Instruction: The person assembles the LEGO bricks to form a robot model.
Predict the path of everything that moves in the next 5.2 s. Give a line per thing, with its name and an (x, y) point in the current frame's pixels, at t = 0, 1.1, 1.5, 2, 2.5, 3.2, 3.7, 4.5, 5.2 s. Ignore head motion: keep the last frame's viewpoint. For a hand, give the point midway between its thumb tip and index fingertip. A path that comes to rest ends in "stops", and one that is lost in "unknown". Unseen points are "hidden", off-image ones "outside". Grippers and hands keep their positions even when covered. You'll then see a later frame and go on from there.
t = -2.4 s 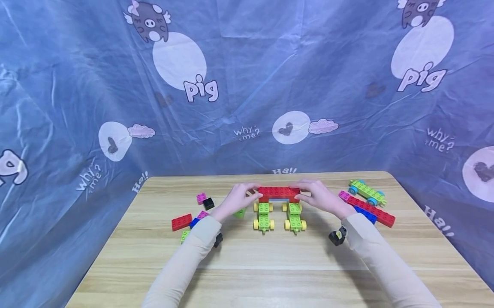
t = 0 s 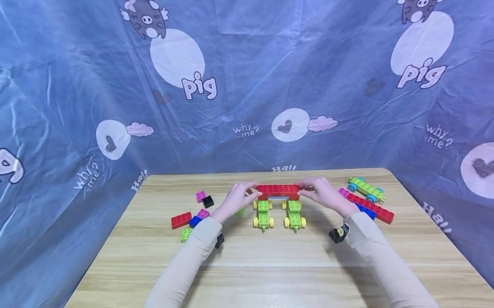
black square brick: (208, 202) (208, 202) (208, 202) (209, 201) (209, 201) (215, 202) (215, 202) (217, 199) (224, 189)
left hand: (266, 191) (268, 190) (266, 190) (237, 191) (214, 203) (221, 204) (220, 205) (221, 201) (228, 191)

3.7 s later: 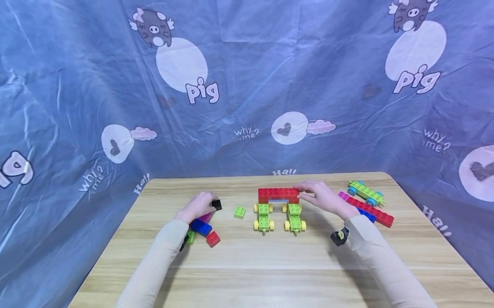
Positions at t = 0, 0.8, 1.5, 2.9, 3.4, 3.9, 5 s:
black square brick: (216, 204) (218, 202) (224, 192) (253, 187) (257, 187) stops
left hand: (221, 207) (222, 204) (228, 193) (256, 187) (260, 187) (261, 190) (262, 191)

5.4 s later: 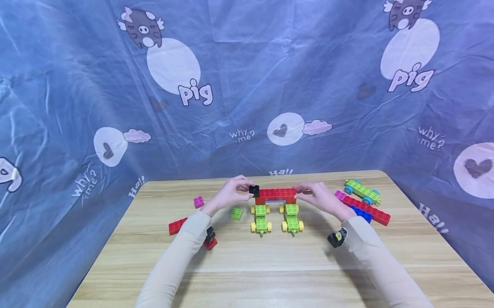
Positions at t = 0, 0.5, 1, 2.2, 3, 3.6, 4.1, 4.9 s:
black square brick: hidden hidden hidden (319, 200) (317, 209) (318, 212) (316, 209) (310, 194)
right hand: (299, 194) (299, 194) (300, 194) (321, 202) (322, 208) (326, 214) (325, 210) (318, 195)

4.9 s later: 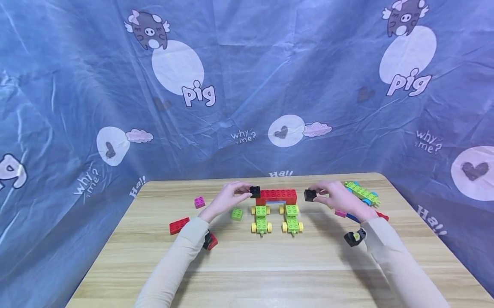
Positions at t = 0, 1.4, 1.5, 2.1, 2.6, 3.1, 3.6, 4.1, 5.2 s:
black square brick: (310, 195) (299, 190) stops
right hand: (318, 196) (306, 191) (305, 191) stops

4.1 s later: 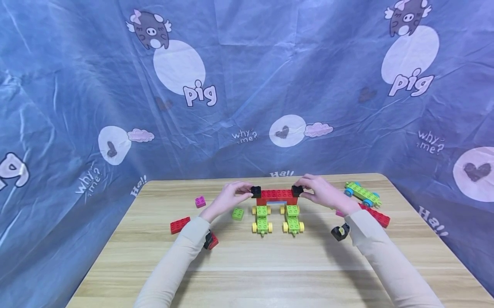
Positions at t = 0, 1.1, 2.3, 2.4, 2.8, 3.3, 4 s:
lime green square brick: (238, 214) (238, 214) (238, 213) (238, 214) (237, 214) (234, 210) (236, 191)
left hand: (258, 192) (256, 192) (241, 215) (241, 215) (241, 215) (238, 210) (238, 192)

